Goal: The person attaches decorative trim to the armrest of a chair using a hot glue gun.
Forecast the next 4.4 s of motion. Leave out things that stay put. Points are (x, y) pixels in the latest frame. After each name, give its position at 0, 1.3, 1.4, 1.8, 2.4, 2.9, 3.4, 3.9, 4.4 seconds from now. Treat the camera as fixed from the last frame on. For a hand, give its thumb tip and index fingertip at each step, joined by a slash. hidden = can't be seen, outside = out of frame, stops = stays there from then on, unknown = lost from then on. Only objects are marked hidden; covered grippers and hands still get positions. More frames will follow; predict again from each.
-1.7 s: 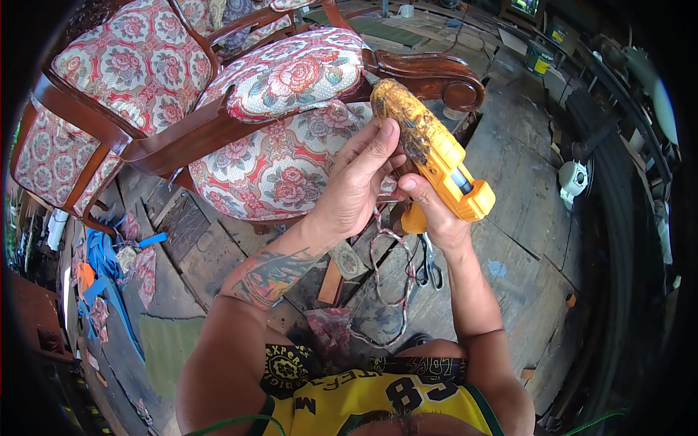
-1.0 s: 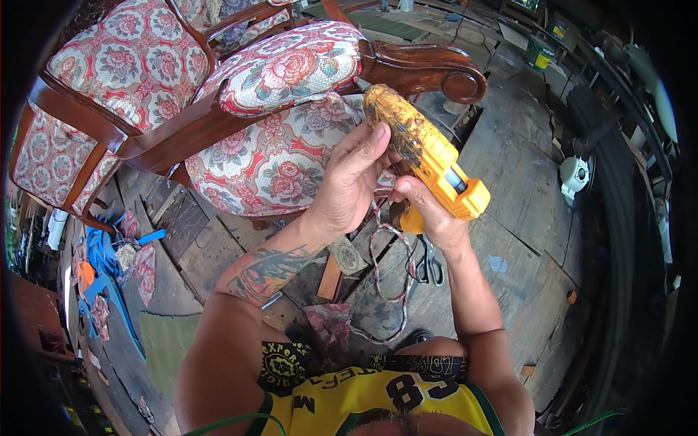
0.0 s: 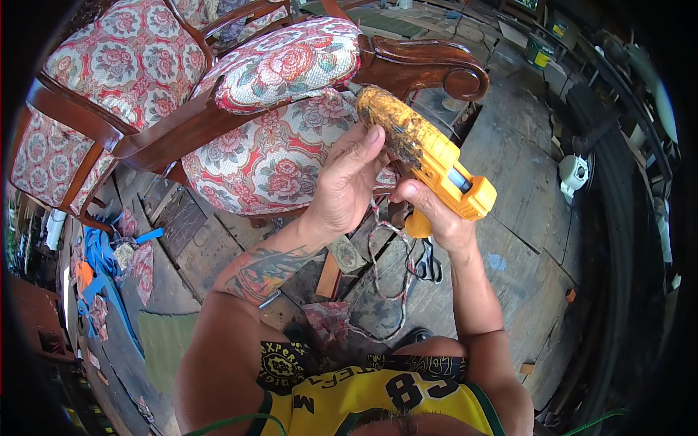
yellow hot glue gun: (426, 154) (459, 300) stops
floral fabric trim cord: (378, 222) (378, 222) (378, 222) (359, 204) (383, 200) (388, 193) (395, 196) (400, 195) (403, 193)
left hand: (363, 124)/(396, 117) (290, 146)/(290, 138) (316, 150)/(316, 149) (341, 117)/(349, 113) (310, 113)/(321, 104) (317, 112)/(329, 101) (319, 115)/(334, 95) (334, 115)/(334, 90) (340, 119)/(340, 90)
right hand: (404, 187)/(400, 180) (393, 162)/(391, 140) (369, 149)/(374, 127) (357, 124)/(362, 112) (372, 113)/(361, 99) (386, 106)/(365, 87) (386, 103)/(368, 85) (386, 113)/(372, 84) (386, 108)/(374, 85)

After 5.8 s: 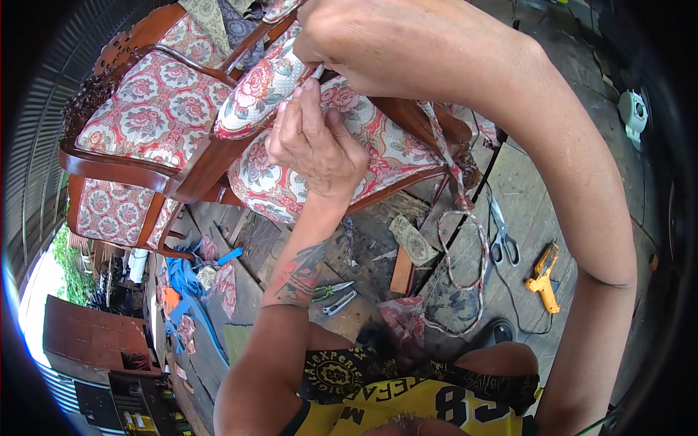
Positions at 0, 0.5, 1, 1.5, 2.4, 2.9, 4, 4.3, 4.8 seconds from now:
floral fabric trim cord: (458, 187) (414, 160) (404, 159) (405, 155) (419, 158) (409, 153) (382, 138) stops
left hand: (333, 110)/(310, 81) (341, 106)/(315, 81) (350, 105)/(317, 80) (356, 102)/(318, 80) (341, 110)/(326, 94) (344, 106)/(333, 76) stops
right hand: (359, 50)/(351, 45) (362, 76)/(350, 62) (353, 68)/(313, 52) (361, 68)/(324, 51) (356, 68)/(334, 52) (354, 69)/(322, 55) (349, 47)/(303, 41) (346, 43)/(301, 40) (335, 38)/(299, 33)

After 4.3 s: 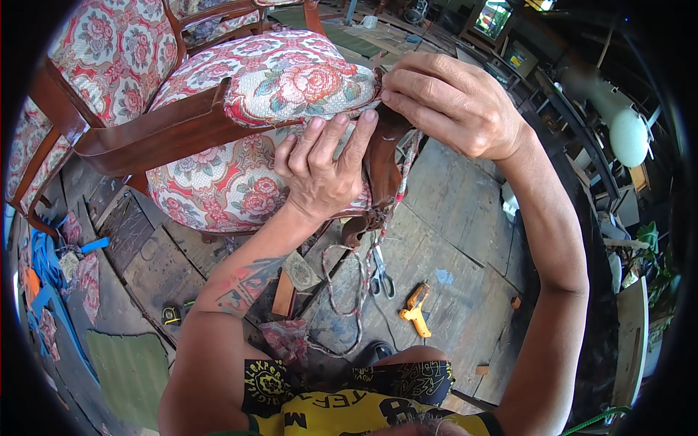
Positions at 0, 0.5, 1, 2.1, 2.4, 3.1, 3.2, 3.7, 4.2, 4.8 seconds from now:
floral fabric trim cord: (399, 192) (401, 192) (402, 192) (403, 201) (397, 204) (405, 231) (406, 232) (408, 226) (407, 222) (408, 220)
left hand: (354, 146)/(368, 118) (355, 143)/(368, 118) (362, 146)/(366, 117) (363, 147)/(367, 116) (361, 146)/(364, 117) (336, 148)/(346, 130) (334, 148)/(346, 127) (337, 141)/(346, 114) stops
right hand: (418, 115)/(397, 90) (414, 106)/(398, 83) (412, 89)/(395, 82) (397, 111)/(389, 90) (387, 108)/(388, 97) (405, 108)/(412, 106) (404, 109)/(412, 108) (404, 111)/(410, 106) (401, 115)/(411, 107) (397, 111)/(405, 101)

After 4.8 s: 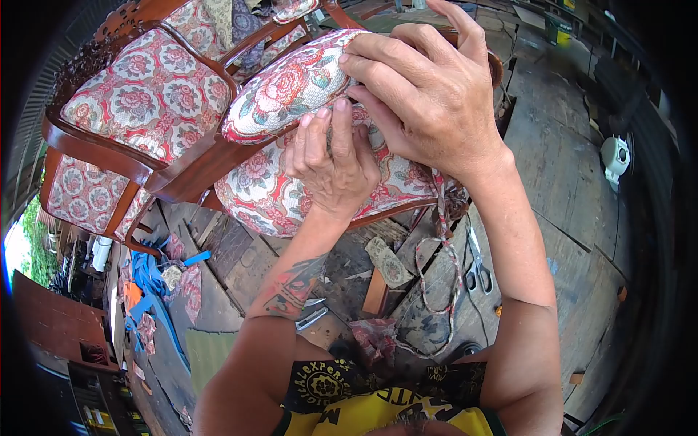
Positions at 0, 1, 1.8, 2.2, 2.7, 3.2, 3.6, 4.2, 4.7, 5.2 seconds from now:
floral fabric trim cord: (442, 205) hidden (422, 197) (398, 199) (397, 199) (389, 191) (388, 188) (392, 185) stops
left hand: (355, 128)/(338, 101) (357, 126)/(340, 100) (366, 127)/(346, 101) (368, 135)/(358, 107) (359, 141)/(354, 106) (364, 136)/(354, 104) (365, 131)/(361, 100) stops
right hand: (366, 78)/(366, 63) (410, 91)/(417, 84) (364, 82)/(345, 62) (361, 82)/(343, 66) unknown

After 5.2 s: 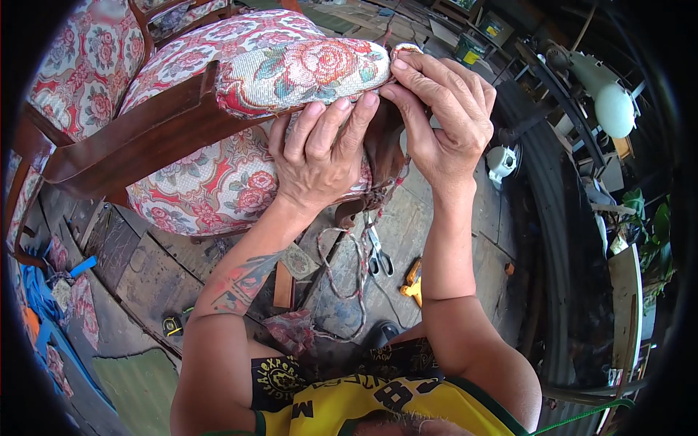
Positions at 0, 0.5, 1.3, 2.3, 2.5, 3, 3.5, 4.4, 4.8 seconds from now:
left hand: (355, 128)/(373, 101) (352, 128)/(375, 103) (360, 127)/(371, 101) (348, 135)/(348, 103) (351, 134)/(349, 103) (346, 131)/(355, 102) (348, 128)/(360, 102) stops

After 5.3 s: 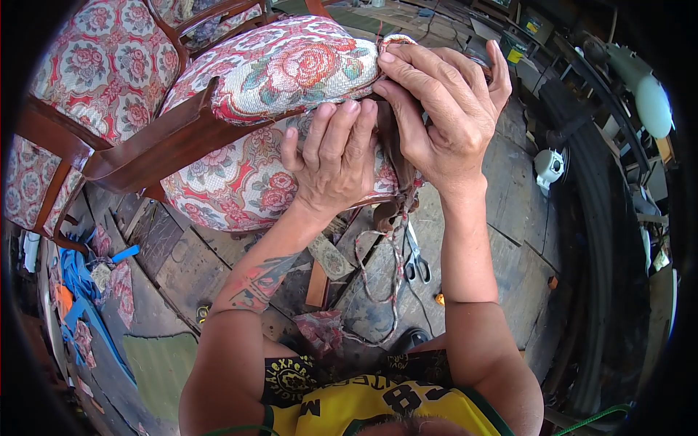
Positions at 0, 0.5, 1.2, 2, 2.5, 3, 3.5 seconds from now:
floral fabric trim cord: (412, 194) (415, 190) (424, 191) (410, 147) (462, 133) (447, 133) (411, 189)
left hand: (374, 139)/(367, 104) (369, 130)/(365, 99) (359, 91)/(368, 36) (365, 79)/(364, 32) (374, 70)/(367, 31) (377, 74)/(366, 32) (331, 65)/(338, 35)
right hand: (385, 84)/(383, 66) (386, 84)/(385, 67) (396, 84)/(389, 61) (415, 78)/(392, 56) (429, 55)/(432, 23) (519, 100)/(519, 95) (475, 277)/(476, 277)

